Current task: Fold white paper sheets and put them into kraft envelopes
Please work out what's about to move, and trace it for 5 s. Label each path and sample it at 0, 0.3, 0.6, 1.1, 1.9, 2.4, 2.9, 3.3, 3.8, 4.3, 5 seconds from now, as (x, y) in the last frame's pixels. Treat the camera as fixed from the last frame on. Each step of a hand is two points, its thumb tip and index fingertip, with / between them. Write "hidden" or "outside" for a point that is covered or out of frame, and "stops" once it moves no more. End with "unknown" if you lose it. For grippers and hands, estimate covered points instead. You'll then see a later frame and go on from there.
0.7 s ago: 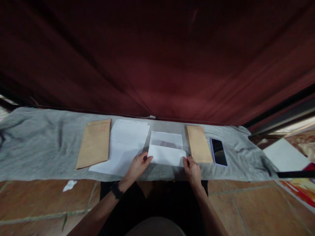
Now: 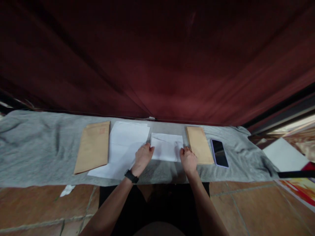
left hand: (152, 148)/(150, 150) (153, 144)/(150, 143) (153, 143)/(150, 141) (154, 143)/(152, 141) (153, 143)/(151, 140) (167, 149)/(165, 140) (165, 150)/(162, 140) (163, 150)/(163, 140) (163, 149)/(163, 140) (170, 146)/(170, 138) (162, 144)/(159, 136)
right hand: (184, 150)/(185, 152) (183, 146)/(185, 148) (183, 143)/(184, 145) (180, 143)/(182, 139) (169, 149)/(172, 141) (170, 150)/(172, 141) (173, 149)/(176, 141) (166, 147)/(165, 140) (173, 145)/(175, 137) stops

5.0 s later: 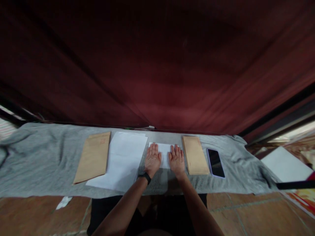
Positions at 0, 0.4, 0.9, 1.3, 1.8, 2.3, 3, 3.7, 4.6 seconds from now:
left hand: (159, 154)/(157, 145) (163, 156)/(162, 147) (161, 156)/(160, 147) (160, 157)/(161, 148) (163, 157)/(164, 149) (162, 158)/(162, 148) (161, 160)/(160, 151) (159, 160)/(157, 150) (163, 157)/(160, 147)
right hand: (171, 154)/(172, 146) (170, 154)/(172, 146) (172, 153)/(175, 147) (164, 156)/(164, 149) (167, 156)/(168, 148) (169, 155)/(171, 148) (168, 146)/(167, 141) (168, 161)/(171, 152) (170, 162)/(174, 153)

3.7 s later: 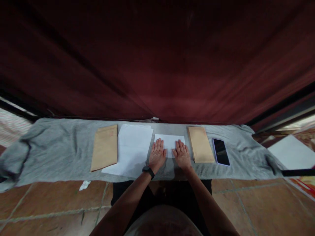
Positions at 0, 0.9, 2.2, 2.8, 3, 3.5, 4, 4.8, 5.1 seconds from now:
white paper sheet: (170, 146) (170, 146) (167, 143) (168, 152) stops
left hand: (165, 150)/(163, 141) (168, 147)/(166, 138) (163, 147)/(169, 147) (174, 159)/(173, 151) (173, 157)/(171, 147) unknown
right hand: (174, 151)/(176, 142) (176, 151)/(179, 143) (184, 147)/(182, 145) (183, 154)/(182, 151) (183, 155)/(183, 152) (182, 156)/(183, 153) (171, 156)/(170, 148) (175, 155)/(178, 147) (172, 152)/(174, 144)

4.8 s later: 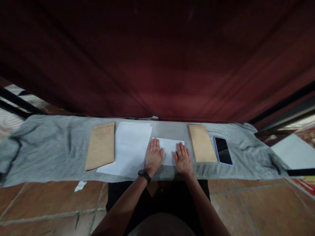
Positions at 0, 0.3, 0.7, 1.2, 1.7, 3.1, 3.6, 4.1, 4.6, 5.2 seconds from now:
left hand: (162, 150)/(158, 141) (160, 153)/(157, 143) (159, 154)/(156, 145) (153, 151)/(150, 144) (151, 156)/(150, 146) (167, 156)/(166, 146) (166, 156)/(166, 146) (166, 154)/(163, 145) (169, 153)/(167, 143) (168, 153)/(164, 142)
right hand: (175, 154)/(178, 145) (172, 151)/(174, 143) (171, 151)/(173, 143) (176, 153)/(178, 144) (171, 156)/(170, 147) (173, 155)/(174, 146) (170, 154)/(170, 145) (175, 153)/(177, 144) (175, 153)/(177, 144) (176, 154)/(180, 145)

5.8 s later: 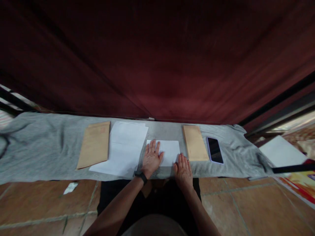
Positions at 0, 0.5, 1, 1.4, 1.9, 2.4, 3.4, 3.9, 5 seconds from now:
white paper sheet: (163, 153) (163, 153) (169, 142) (165, 147) (166, 154) (166, 156) (166, 155) (165, 153) (166, 149)
right hand: (176, 165)/(179, 155) (178, 157)/(179, 156) (186, 147)/(184, 147) (175, 163)/(170, 160) (176, 176)/(169, 167) (177, 176)/(169, 169) (178, 174)/(173, 168) (178, 164)/(177, 167) (176, 151)/(178, 152)

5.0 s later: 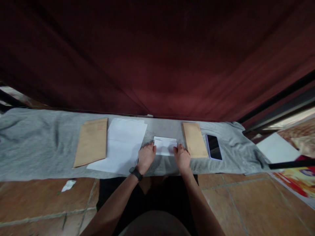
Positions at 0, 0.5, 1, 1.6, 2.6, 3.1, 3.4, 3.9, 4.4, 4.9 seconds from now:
left hand: (154, 147)/(153, 148) (155, 143)/(152, 144) (155, 143)/(152, 142) (166, 147)/(163, 138) (159, 148)/(156, 138) (159, 147)/(156, 138) (159, 146)/(157, 139) (160, 145)/(161, 144) (156, 146)/(156, 138) (165, 155)/(161, 145)
right hand: (176, 149)/(178, 149) (176, 144)/(178, 145) (166, 149)/(168, 141) (169, 149)/(170, 140) (168, 151)/(171, 143) (176, 148)/(176, 146) (178, 146)/(175, 146) (163, 158)/(160, 154) (162, 155)/(162, 146) (165, 156)/(164, 146)

